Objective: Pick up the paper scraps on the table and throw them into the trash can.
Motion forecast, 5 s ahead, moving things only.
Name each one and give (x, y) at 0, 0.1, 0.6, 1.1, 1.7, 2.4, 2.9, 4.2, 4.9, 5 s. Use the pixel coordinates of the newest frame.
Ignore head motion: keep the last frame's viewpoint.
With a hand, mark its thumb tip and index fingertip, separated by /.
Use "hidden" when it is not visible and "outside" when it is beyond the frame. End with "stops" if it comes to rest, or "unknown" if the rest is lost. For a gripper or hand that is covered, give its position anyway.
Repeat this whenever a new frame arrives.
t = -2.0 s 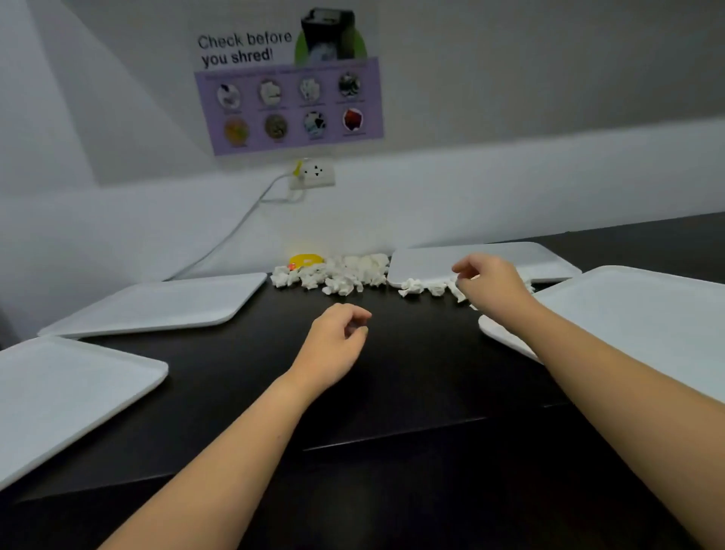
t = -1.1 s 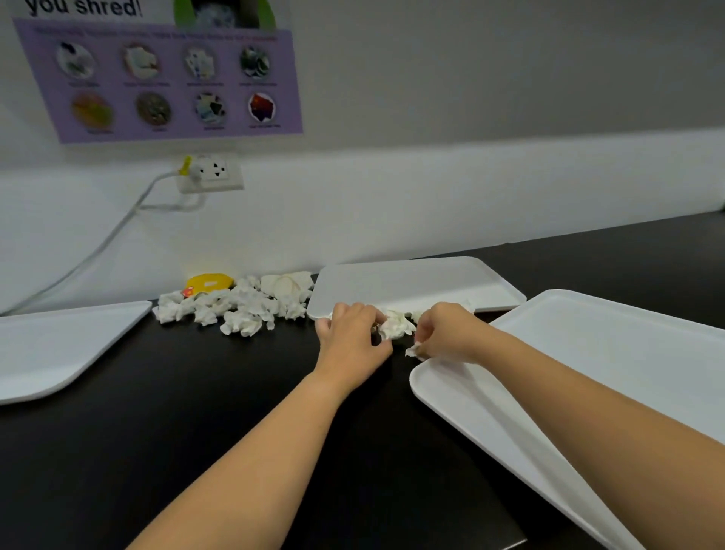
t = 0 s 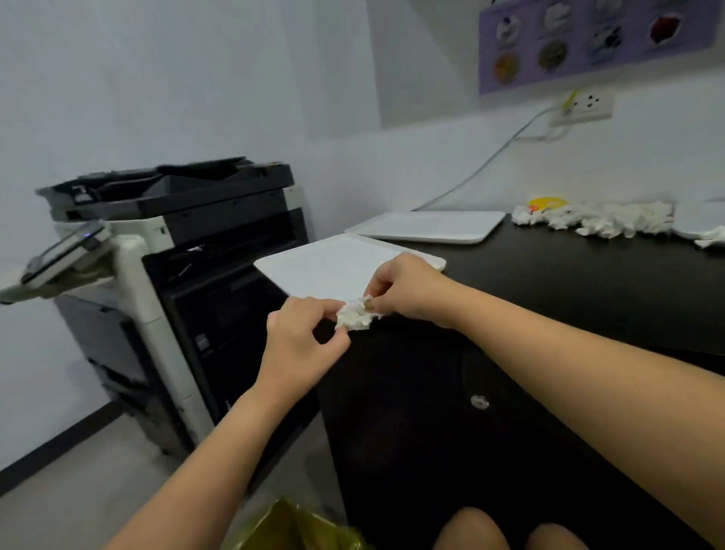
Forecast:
crumpled white paper scrap: (350, 318) (301, 356) outside hidden hidden hidden hidden hidden hidden hidden
crumpled white paper scrap: (368, 307) (319, 347) (262, 521) hidden hidden hidden hidden hidden hidden hidden
crumpled white paper scrap: outside outside outside outside outside outside outside (508, 279) (243, 537) outside
crumpled white paper scrap: hidden hidden hidden hidden hidden outside outside (517, 295) (297, 496) (288, 517)
left hand: (345, 326)/(350, 311) (295, 365)/(301, 350) outside outside/(224, 547) (259, 443)/(265, 428) (572, 249)/(583, 242) (709, 249)/(714, 231) (494, 293)/(500, 278) (252, 542)/(248, 528) outside/(240, 549)
right hand: (366, 307)/(366, 308) (315, 346)/(317, 346) (257, 521)/(262, 520) (282, 516)/(268, 506) (292, 416)/(282, 408) (643, 226)/(627, 222) outside (514, 298)/(509, 291) (292, 499)/(285, 493) (285, 516)/(277, 512)

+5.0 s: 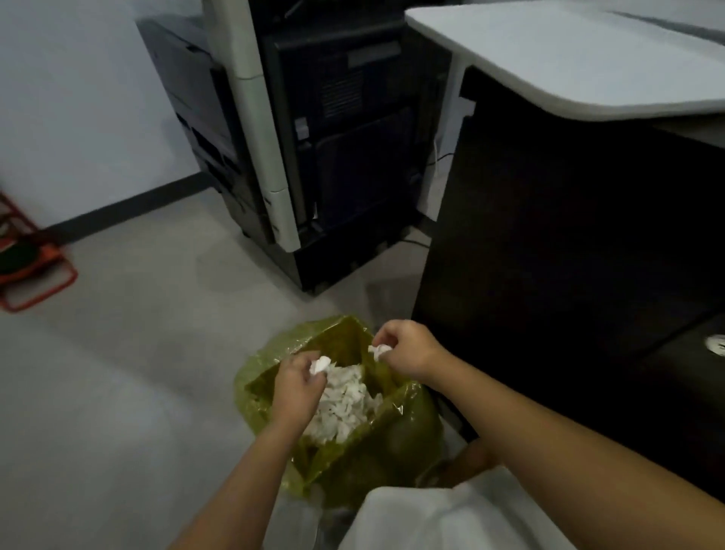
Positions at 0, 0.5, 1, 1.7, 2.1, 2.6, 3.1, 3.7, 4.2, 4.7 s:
crumpled white paper scrap: outside outside outside outside outside outside outside outside (532, 243) (312, 373)
crumpled white paper scrap: hidden hidden hidden hidden hidden hidden outside outside (585, 226) (370, 361)
left hand: (323, 373)/(323, 355) (326, 356)/(327, 337) (513, 254)/(530, 234) outside unknown
right hand: (379, 352)/(371, 345) (384, 348)/(371, 322) (548, 222)/(522, 195) unknown

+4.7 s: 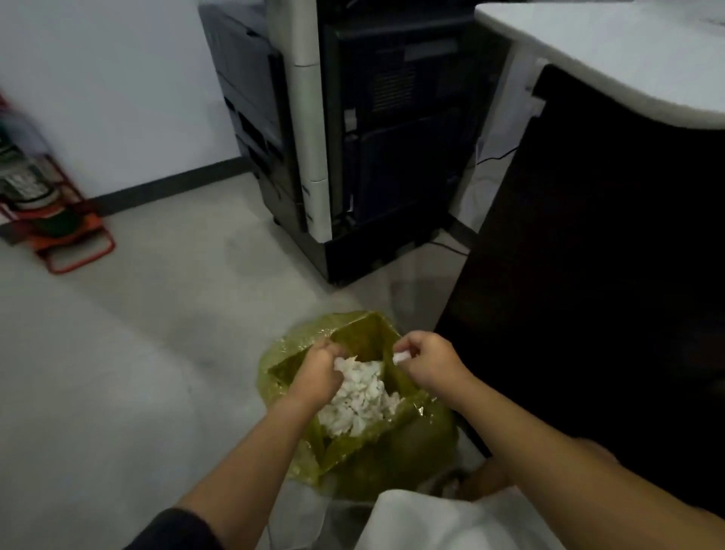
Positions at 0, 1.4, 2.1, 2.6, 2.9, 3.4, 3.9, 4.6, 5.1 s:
crumpled white paper scrap: hidden hidden hidden hidden hidden hidden outside outside (401, 337)
crumpled white paper scrap: hidden hidden hidden hidden hidden hidden hidden outside (519, 340)
left hand: (338, 372)/(347, 357) outside outside outside unknown
right hand: (400, 357)/(390, 349) outside unknown

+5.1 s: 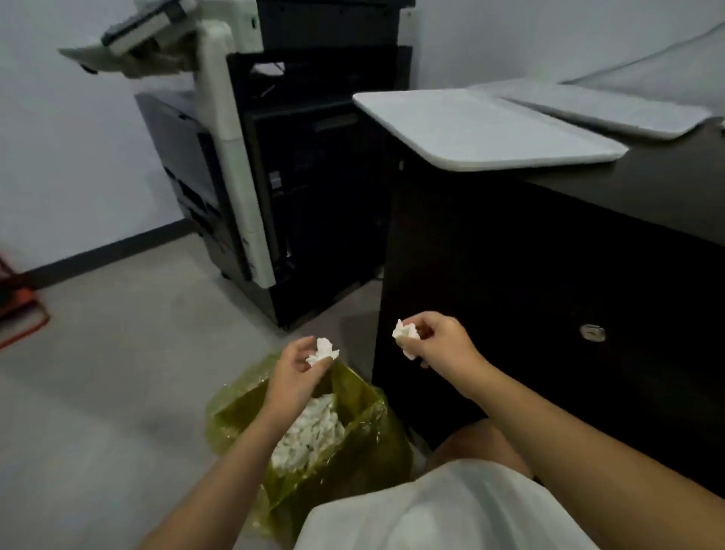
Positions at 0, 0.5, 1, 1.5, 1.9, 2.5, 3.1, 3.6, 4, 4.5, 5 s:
crumpled white paper scrap: (406, 333) (325, 382) hidden hidden hidden hidden hidden hidden hidden hidden hidden
crumpled white paper scrap: hidden hidden hidden hidden outside outside outside outside outside (618, 186) (303, 345)
crumpled white paper scrap: hidden hidden hidden hidden hidden outside outside outside outside (705, 192) (370, 328)
left hand: (331, 355)/(318, 338) (280, 398)/(265, 390) (293, 378)/(295, 370) (528, 226)/(554, 214) outside outside outside outside outside (651, 193)/(631, 157) (309, 346)/(301, 328)
right hand: (397, 338)/(399, 327) (336, 374)/(346, 357) (368, 356)/(365, 343) (566, 212)/(553, 192) outside outside outside outside outside (707, 203)/(698, 188) (373, 331)/(371, 319)

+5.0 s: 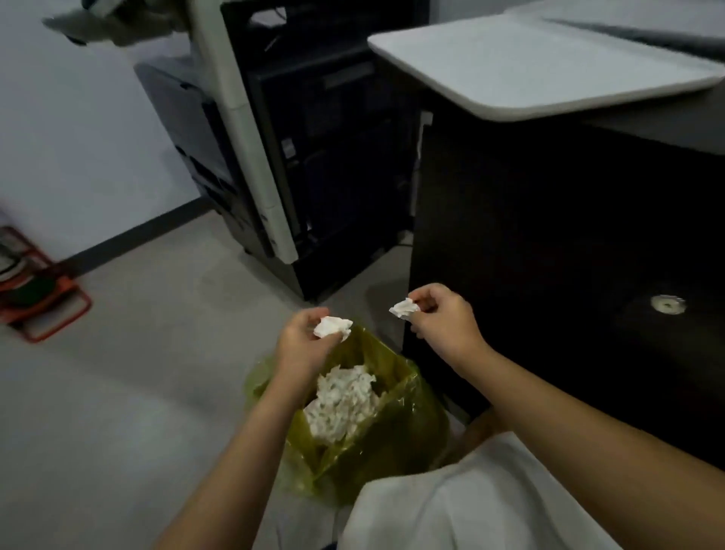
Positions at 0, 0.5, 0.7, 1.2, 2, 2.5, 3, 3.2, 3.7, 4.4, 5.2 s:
crumpled white paper scrap: outside outside outside outside outside outside outside outside outside outside (315, 345)
crumpled white paper scrap: hidden hidden hidden hidden hidden hidden outside outside outside outside (365, 319)
left hand: (340, 329)/(330, 311) (315, 365)/(307, 343) (317, 367)/(310, 347) (356, 310)/(376, 293) outside outside outside outside outside outside (308, 344)/(312, 337)
right hand: (407, 311)/(404, 298) (377, 355)/(371, 332) (386, 357)/(377, 330) (421, 300)/(400, 276) outside outside outside outside outside outside (360, 324)/(363, 324)

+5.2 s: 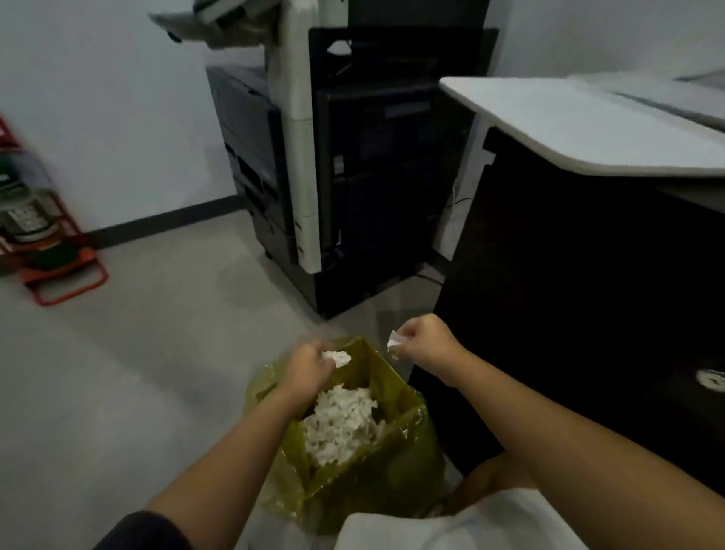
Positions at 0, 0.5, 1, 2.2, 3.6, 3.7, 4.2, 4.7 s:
crumpled white paper scrap: (397, 340) (361, 396) hidden hidden hidden hidden hidden hidden
left hand: (330, 355)/(334, 350) (328, 402)/(324, 387) (339, 376)/(343, 363) outside outside outside outside outside
right hand: (390, 344)/(392, 345) (364, 372)/(365, 361) (383, 353)/(380, 342) outside outside outside outside outside

